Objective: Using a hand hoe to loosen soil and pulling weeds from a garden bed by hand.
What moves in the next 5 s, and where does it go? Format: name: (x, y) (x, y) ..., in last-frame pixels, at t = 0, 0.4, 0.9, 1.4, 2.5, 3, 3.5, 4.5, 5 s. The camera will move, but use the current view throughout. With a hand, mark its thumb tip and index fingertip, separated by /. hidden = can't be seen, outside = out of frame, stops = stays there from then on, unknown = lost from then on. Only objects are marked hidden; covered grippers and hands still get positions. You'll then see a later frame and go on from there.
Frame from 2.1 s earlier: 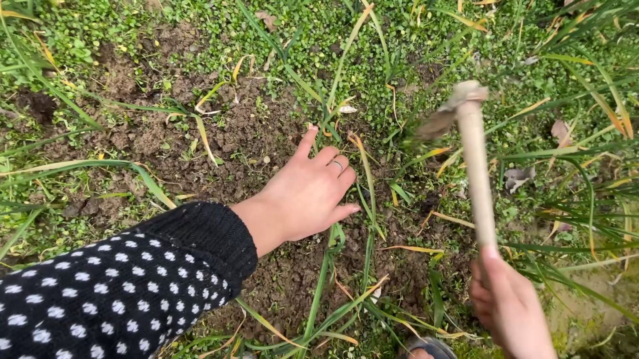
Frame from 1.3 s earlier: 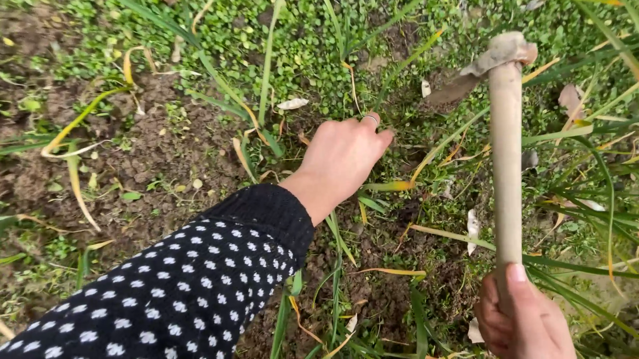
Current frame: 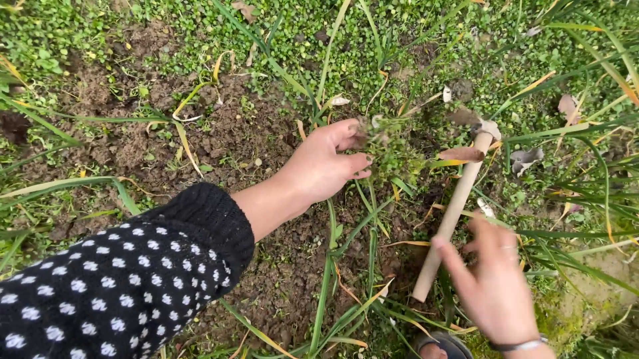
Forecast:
clump of leafy green weeds: (391, 150) (402, 178) (414, 188) (412, 182) (414, 178) (424, 191) (409, 185) (404, 187) (397, 189)
left hand: (367, 163)/(382, 136) (397, 206)/(403, 181) (411, 165)/(402, 162) (398, 186)/(389, 150) (383, 141)/(359, 177) (416, 208)/(420, 185) (395, 203)/(402, 184) (396, 182)/(399, 178) (401, 199)/(400, 206)
right hand: (438, 242)/(469, 213) (408, 210)/(412, 174) (435, 197)/(426, 168) (439, 187)/(427, 191) (463, 176)/(444, 182) (453, 184)/(439, 175) (411, 206)/(420, 171) (447, 201)/(437, 167) (465, 187)/(456, 165)

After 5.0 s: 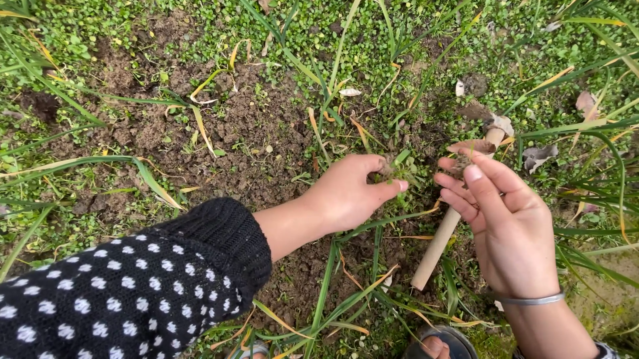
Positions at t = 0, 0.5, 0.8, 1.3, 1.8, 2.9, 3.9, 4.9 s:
clump of leafy green weeds: (401, 175) (393, 166) (395, 165) (403, 170) (393, 172) (376, 166) (265, 152) (279, 174)
left hand: (406, 186)/(405, 194) (396, 155)/(392, 148) (393, 153)/(376, 129) (397, 188)/(409, 162) (395, 181)/(399, 162) (379, 164)/(383, 146) (247, 140)/(245, 127) (252, 170)/(258, 164)
right hand: (470, 175)/(462, 154) (460, 186)/(450, 153) (432, 201)/(426, 163) (405, 206)/(415, 169) (430, 212)/(410, 171) (422, 190)/(417, 171) (356, 156)/(348, 148) (320, 177)/(319, 165)

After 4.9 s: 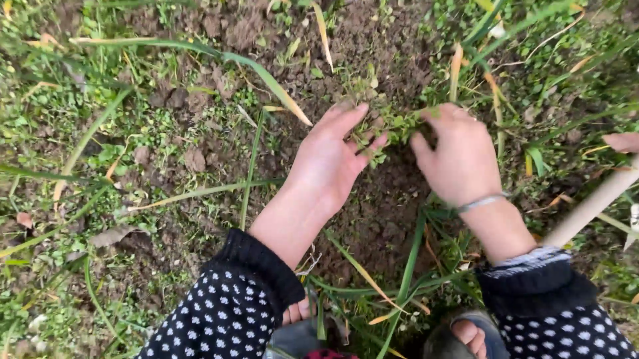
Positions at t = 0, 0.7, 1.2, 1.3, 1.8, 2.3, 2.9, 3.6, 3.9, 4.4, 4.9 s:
clump of leafy green weeds: (384, 120) (395, 140) (374, 144) (374, 149) (380, 148) (391, 156) (413, 120) outside outside outside outside
left hand: (364, 107)/(356, 102) (415, 110)/(411, 119) (365, 124)/(373, 114) (361, 128)/(366, 114) (365, 128)/(372, 113) (400, 117)/(384, 123) (424, 109)/(433, 98) outside outside outside (578, 341)/(595, 322)
right hand: (416, 136)/(419, 122) (415, 137)/(413, 123) (529, 125)/(516, 117) (480, 160)/(468, 144) (525, 130)/(526, 118) (415, 148)/(413, 134) (443, 162)/(438, 91) (579, 1)/outside outside outside outside

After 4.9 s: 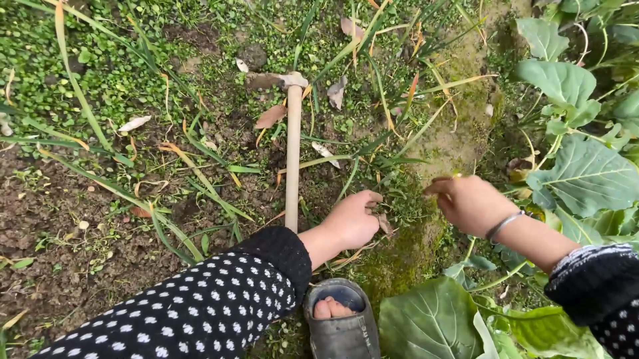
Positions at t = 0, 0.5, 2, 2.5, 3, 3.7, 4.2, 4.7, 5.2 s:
long brown dry leaf: (271, 117) (271, 117) hidden hidden hidden (241, 175) (272, 205) (199, 178) (329, 192)
left hand: (368, 224)/(376, 199) (338, 223)/(352, 205) (89, 219)/(128, 212) (71, 214)/(87, 195) (94, 192)/(80, 163) (185, 193)/(192, 203) (196, 218)/(215, 203) (162, 196)/(188, 174) (304, 207)/(330, 181)
right hand: (434, 198)/(425, 196) (393, 227)/(387, 236) (156, 95)/(153, 93) (176, 112)/(180, 113) (186, 156)/(184, 155) (248, 172)/(248, 177) (281, 202)/(281, 204) (215, 176)/(194, 146) (327, 183)/(314, 182)

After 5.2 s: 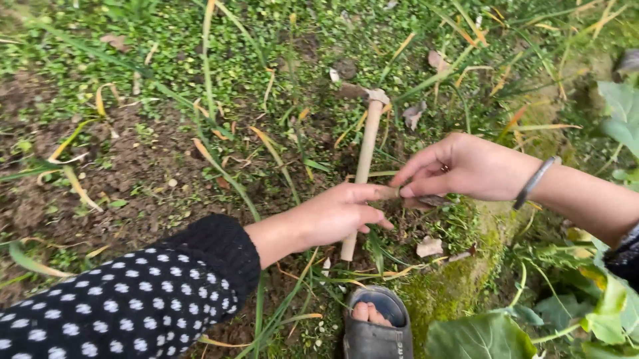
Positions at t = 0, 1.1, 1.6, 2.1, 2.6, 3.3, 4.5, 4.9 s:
hand hoe with wooden handle: (364, 165) (364, 165) (373, 162) outside outside outside outside outside
long brown dry leaf: (419, 202) (480, 252) hidden hidden hidden hidden hidden hidden
left hand: (382, 214)/(406, 195) (311, 204)/(313, 189) (149, 221)/(165, 215) (226, 204)/(232, 191) (192, 203)/(192, 199) (200, 206)/(202, 192) (190, 210)/(193, 192) (180, 202)/(187, 183)
right hand: (407, 196)/(391, 193) (376, 175)/(377, 179) (359, 182)/(368, 188) (385, 25)/(390, 23) outside/(190, 34) (231, 28)/(276, 68) outside/(208, 6) outside/(196, 10)

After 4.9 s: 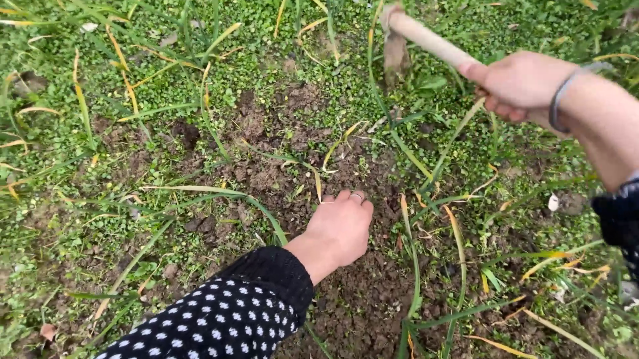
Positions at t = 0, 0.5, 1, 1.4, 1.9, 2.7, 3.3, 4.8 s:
hand hoe with wooden handle: (451, 55) (453, 78) (462, 65) (495, 50) (465, 88) (581, 81) (537, 191) hidden
small weed tuft with soil: hidden hidden hidden hidden hidden hidden (406, 114) (369, 178)
left hand: (354, 230)/(363, 215) (350, 230)/(360, 214) (356, 238)/(362, 220) (348, 242)/(355, 219) (347, 243)/(355, 223) (361, 210)/(366, 206) (424, 147)/(409, 143) (380, 174)/(376, 150)
right hand: (465, 77)/(474, 99) (467, 103)/(491, 136) (477, 80)/(497, 110) (510, 71)/(522, 101) (479, 107)/(482, 133) (604, 105)/(636, 151) (569, 258)/(566, 300) (412, 185)/(404, 139)

